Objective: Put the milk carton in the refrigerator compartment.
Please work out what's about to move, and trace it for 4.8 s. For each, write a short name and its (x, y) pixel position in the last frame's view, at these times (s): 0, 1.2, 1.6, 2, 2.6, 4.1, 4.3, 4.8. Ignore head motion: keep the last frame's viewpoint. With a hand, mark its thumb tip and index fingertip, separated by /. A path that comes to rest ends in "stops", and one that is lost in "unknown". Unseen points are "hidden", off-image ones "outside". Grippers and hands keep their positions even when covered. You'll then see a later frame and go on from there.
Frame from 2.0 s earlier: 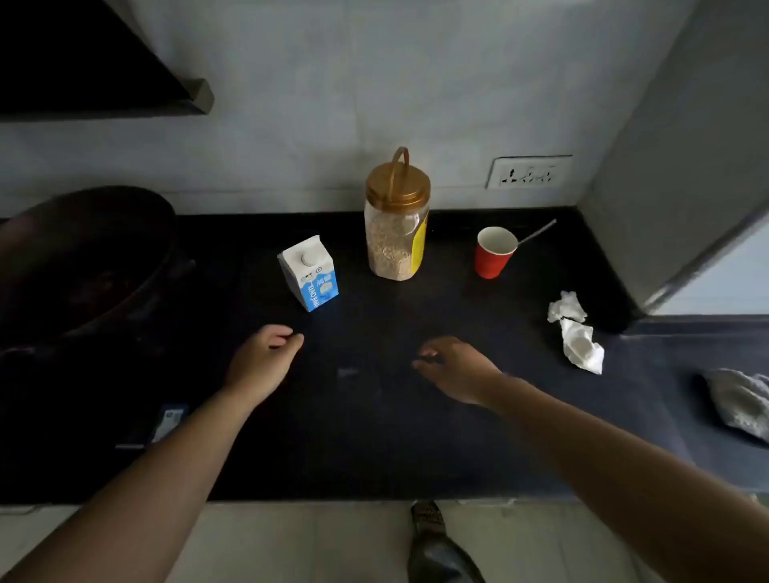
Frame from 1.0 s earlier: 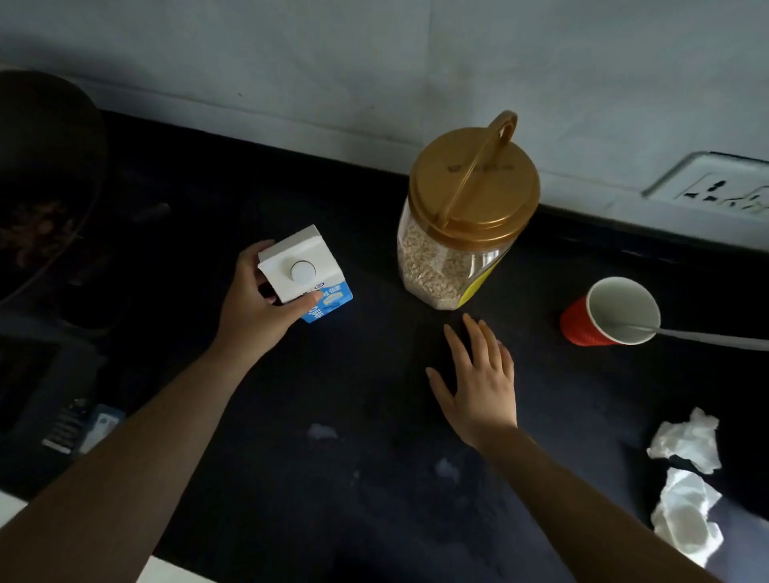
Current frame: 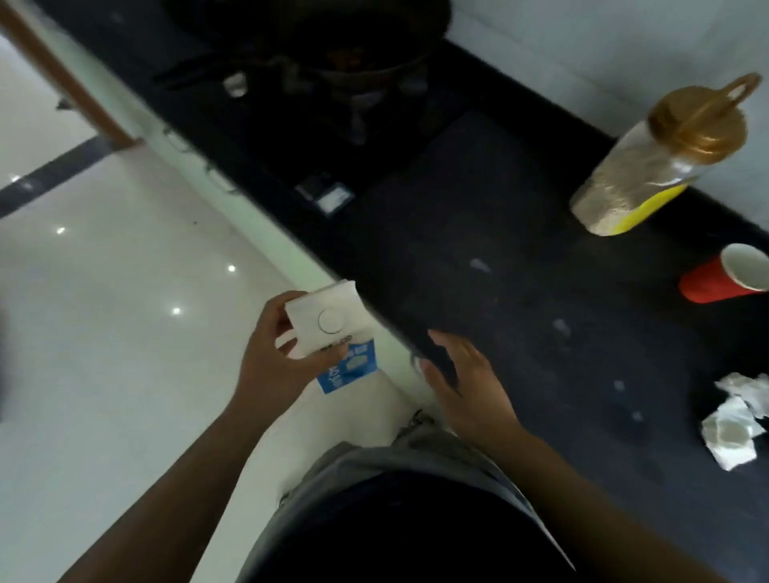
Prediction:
blue and white milk carton: (335, 335) outside outside hidden hidden hidden hidden outside
left hand: (348, 354)/(313, 304) outside outside unknown
right hand: (422, 360)/(427, 328) outside outside unknown

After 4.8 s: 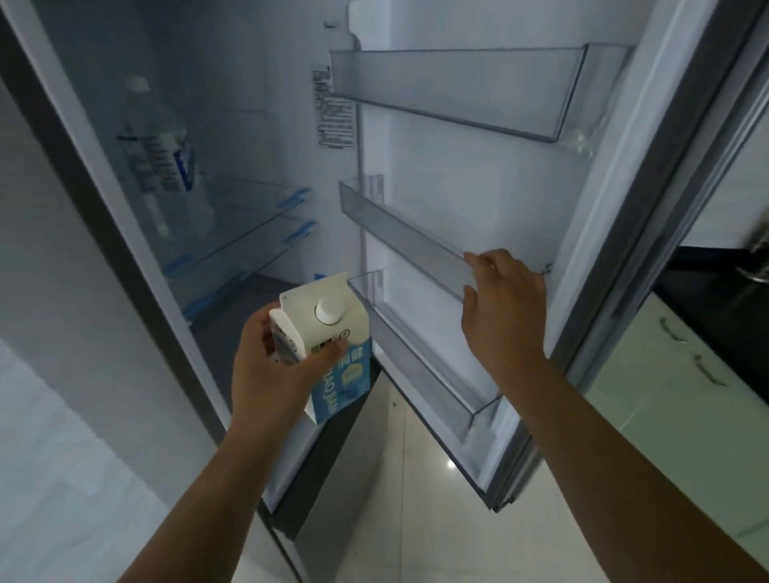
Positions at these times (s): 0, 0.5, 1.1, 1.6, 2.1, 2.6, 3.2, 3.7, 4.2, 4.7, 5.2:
blue and white milk carton: (329, 346) (370, 287) (311, 229) (205, 209) (144, 228) (127, 221) (117, 216) (127, 217) stops
gray upper refrigerator door: (505, 222) (524, 193) (462, 172) (402, 198) (402, 198) (402, 198) (402, 198) (402, 198) (402, 198) (402, 198) (516, 178)
left hand: (341, 343)/(296, 308) (381, 277)/(352, 251) (326, 217)/(295, 194) (227, 192)/(182, 172) (164, 203)/(93, 199) (147, 195)/(92, 185) (132, 213)/(85, 194) (192, 221)/(148, 192) (371, 193)/(358, 169) (462, 216)/(456, 193) (520, 211)/(504, 205)
right hand: (473, 295)/(472, 262) (457, 225)/(465, 208) (364, 191)/(364, 178) (261, 222)/(251, 207) (239, 224)/(235, 228) (239, 222)/(233, 224) (241, 224)/(234, 225) (276, 209)/(277, 209) (433, 180)/(435, 169) (555, 211)/(551, 202) (572, 224)/(566, 201)

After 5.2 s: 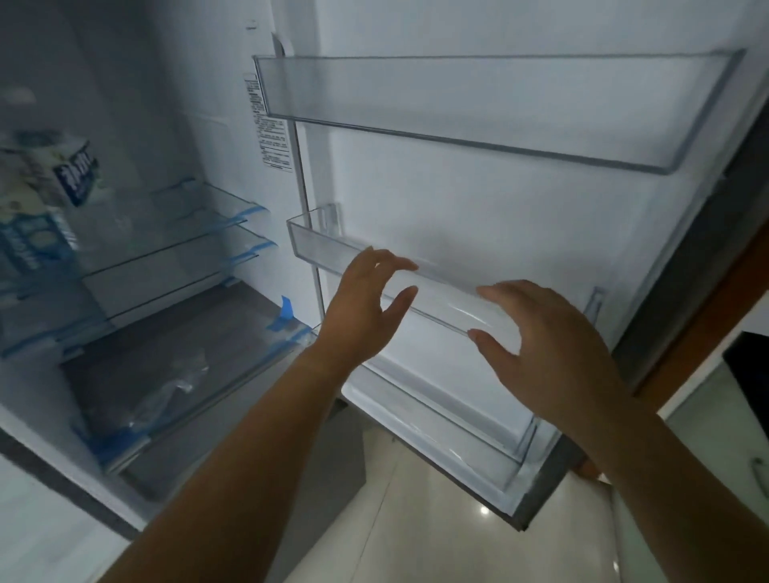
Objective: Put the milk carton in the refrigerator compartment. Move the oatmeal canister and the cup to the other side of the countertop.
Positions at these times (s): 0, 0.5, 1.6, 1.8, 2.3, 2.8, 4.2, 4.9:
gray upper refrigerator door: (481, 228) (485, 263) (64, 286) (78, 245) (26, 206) outside hidden hidden
left hand: (418, 289)/(413, 272) (363, 320)/(359, 276) outside outside outside outside unknown
right hand: (464, 330)/(478, 287) (680, 326)/outside outside outside outside outside unknown

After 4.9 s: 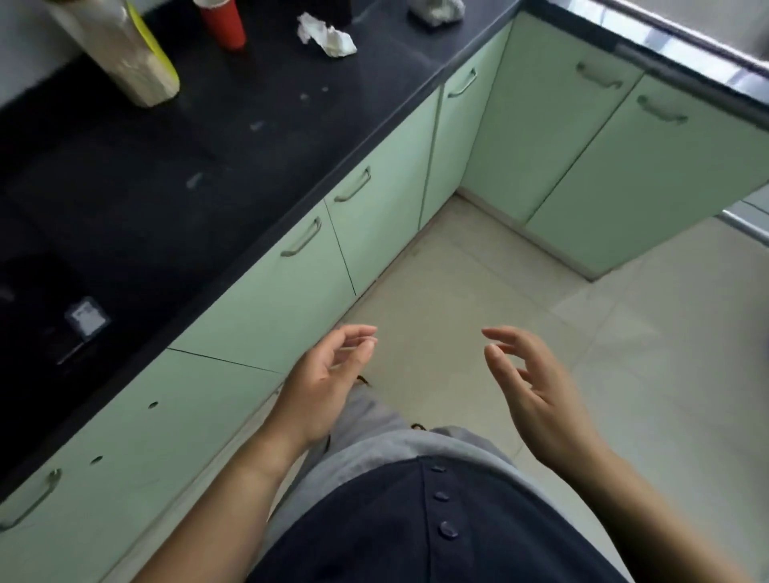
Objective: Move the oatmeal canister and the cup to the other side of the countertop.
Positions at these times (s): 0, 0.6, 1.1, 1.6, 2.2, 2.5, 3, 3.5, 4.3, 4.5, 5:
oatmeal canister with gold lid: (120, 48) (120, 48) (120, 48) (123, 54) (128, 56) (137, 57) (145, 58) (177, 64) (326, 191) (368, 266) (364, 484)
red paper cup: (222, 20) (222, 20) (222, 20) (222, 20) (220, 24) (214, 28) (232, 30) (285, 38) (412, 134) (431, 195) (366, 357)
metal spoon: hidden outside outside outside outside outside outside outside (484, 45) (480, 95) (367, 262)
left hand: (373, 340)/(383, 331) (217, 72)/(229, 73) outside outside outside outside outside outside (289, 44)/(297, 66) (344, 161)/(349, 184) (288, 538)/(302, 535)
right hand: (491, 350)/(477, 331) (279, 45)/(288, 63) outside outside (209, 12)/outside (197, 10)/outside (205, 9)/outside (252, 11)/outside (408, 119)/(385, 85) (432, 185)/(394, 161) (365, 380)/(309, 358)

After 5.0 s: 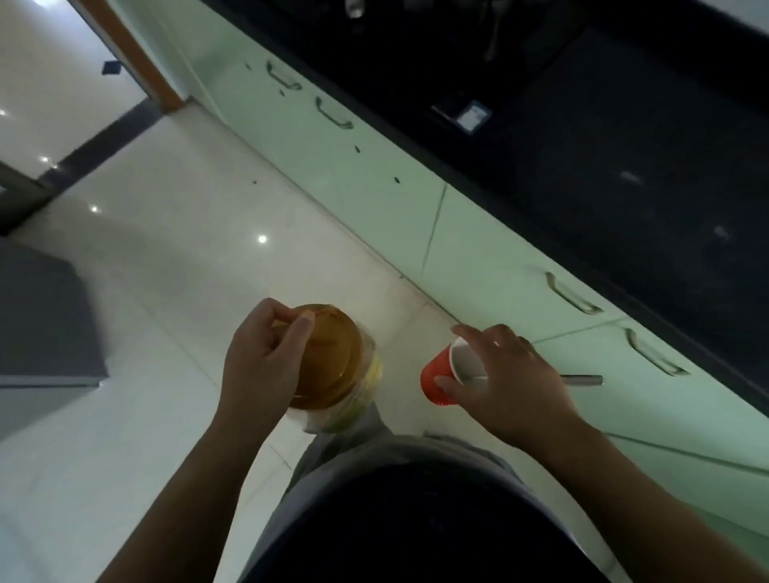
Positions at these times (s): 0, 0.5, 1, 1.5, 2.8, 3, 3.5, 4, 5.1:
oatmeal canister with gold lid: (332, 367) (130, 243) (98, 63) outside outside outside outside outside outside
red paper cup: (452, 373) (250, 223) (172, 40) outside outside outside outside outside outside
metal spoon: (571, 380) (305, 175) outside outside outside outside outside outside outside
left hand: (306, 307)/(306, 318) (75, 179)/(86, 190) outside outside outside outside outside outside outside
right hand: (432, 373)/(452, 315) (221, 219)/(242, 178) (144, 27)/outside outside outside outside outside outside outside

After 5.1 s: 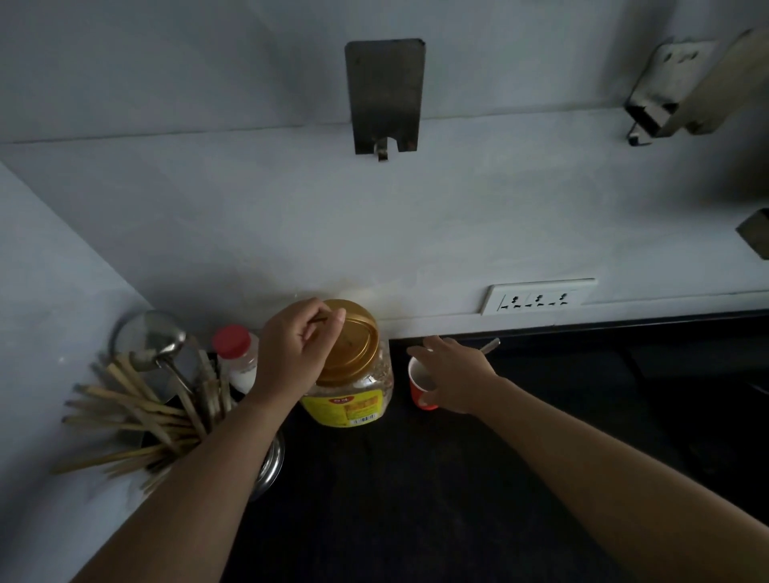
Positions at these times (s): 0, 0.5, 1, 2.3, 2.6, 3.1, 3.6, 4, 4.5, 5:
metal spoon: (487, 349) (478, 336) (458, 358) (256, 442) (138, 417) (72, 429) (172, 405) (179, 422) hidden hidden
left hand: (340, 309)/(331, 333) (341, 311)/(333, 331) (338, 310)/(331, 330) (178, 494)/(173, 483) (15, 414)/(18, 411) outside (173, 427)/(188, 416) (184, 430)/(177, 406) outside outside
right hand: (420, 399)/(408, 346) (417, 381)/(411, 337) (470, 343)/(462, 320) (334, 389)/(336, 381) (297, 356)/(288, 342) (301, 384)/(287, 326) (305, 388)/(285, 328) (303, 384)/(287, 321) outside/(554, 576) unknown

